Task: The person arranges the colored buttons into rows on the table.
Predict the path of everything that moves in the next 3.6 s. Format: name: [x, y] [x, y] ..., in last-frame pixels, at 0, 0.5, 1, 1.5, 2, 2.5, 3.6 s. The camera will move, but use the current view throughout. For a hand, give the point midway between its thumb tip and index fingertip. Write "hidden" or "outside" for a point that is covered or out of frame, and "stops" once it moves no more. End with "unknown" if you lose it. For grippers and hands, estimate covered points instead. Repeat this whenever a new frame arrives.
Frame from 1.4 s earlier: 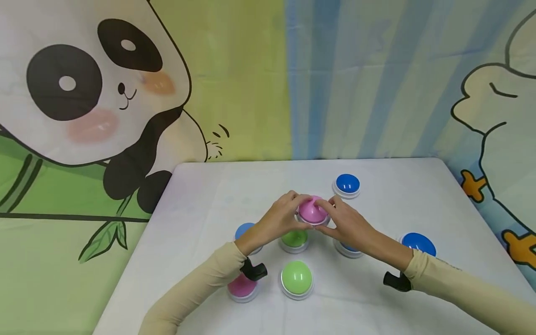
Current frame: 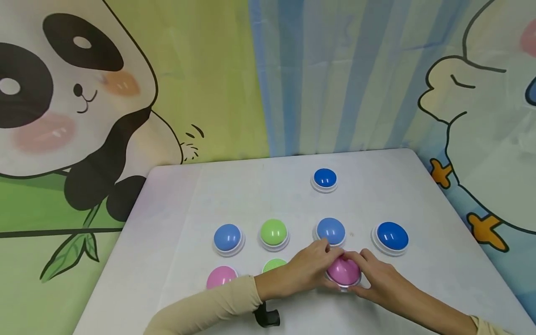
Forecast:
dark blue dome button: [325, 180] [325, 180] [325, 180] [325, 180] [323, 180] [329, 210] [382, 264]
left hand: [343, 274] [339, 283] [338, 274] [320, 181] [321, 178] [326, 211] [378, 266]
right hand: [343, 278] [342, 283] [344, 278] [327, 183] [319, 179] [325, 211] [375, 268]

